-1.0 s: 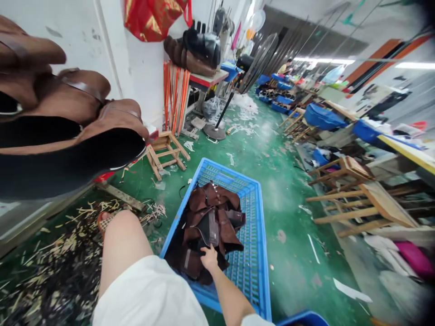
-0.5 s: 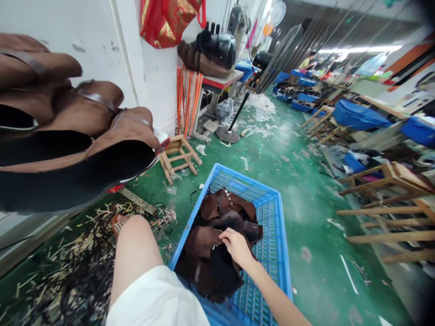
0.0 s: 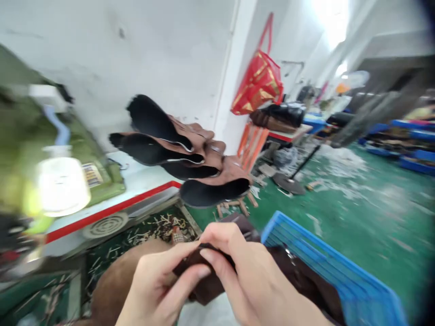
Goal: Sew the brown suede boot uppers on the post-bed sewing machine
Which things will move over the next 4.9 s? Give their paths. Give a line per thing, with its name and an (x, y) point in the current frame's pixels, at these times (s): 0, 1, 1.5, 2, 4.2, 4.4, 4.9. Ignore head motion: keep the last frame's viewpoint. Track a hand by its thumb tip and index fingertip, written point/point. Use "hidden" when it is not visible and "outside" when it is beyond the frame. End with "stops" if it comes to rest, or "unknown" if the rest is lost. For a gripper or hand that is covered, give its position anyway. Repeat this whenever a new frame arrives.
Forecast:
brown suede boot upper: (200, 272) (41, 290) (28, 297) (14, 305) outside outside outside
left hand: (199, 270)/(196, 248) (14, 267)/(22, 303) unknown

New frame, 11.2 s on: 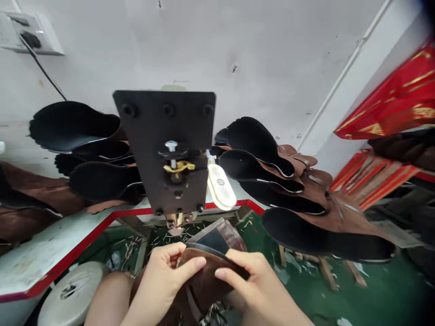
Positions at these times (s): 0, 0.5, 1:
brown suede boot upper: (207, 272) (192, 261) (192, 259)
left hand: (208, 262)/(204, 272) (184, 234)/(177, 262) (177, 235)/(168, 266)

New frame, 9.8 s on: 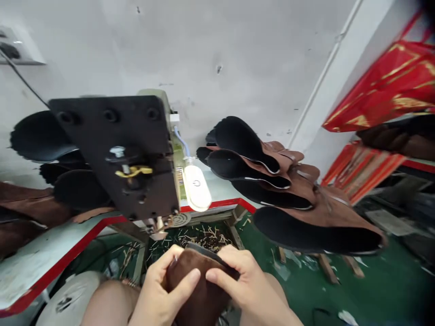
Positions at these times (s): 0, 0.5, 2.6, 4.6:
brown suede boot upper: (199, 285) (175, 265) (158, 264) (134, 271)
left hand: (204, 268)/(201, 267) (165, 235)/(169, 258) (146, 236)/(145, 255) (126, 239)/(114, 247)
right hand: (206, 273)/(219, 287) (191, 251)/(200, 270) (185, 235)/(193, 231) (153, 236)/(157, 234)

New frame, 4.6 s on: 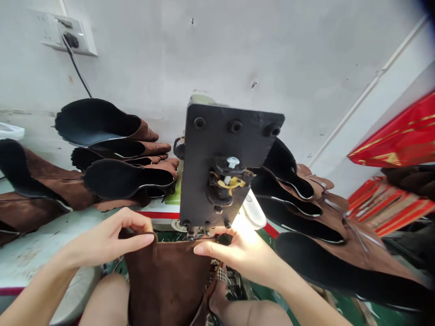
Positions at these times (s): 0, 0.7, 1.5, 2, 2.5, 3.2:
brown suede boot upper: (173, 283) (191, 277) (193, 305) (196, 307) (190, 297) (189, 300)
left hand: (164, 244)/(148, 250) (176, 250)/(147, 275) unknown
right hand: (195, 247)/(195, 245) (211, 250)/(222, 261) (193, 263)/(205, 279) outside (204, 299)/(198, 305) (201, 281)/(198, 286)

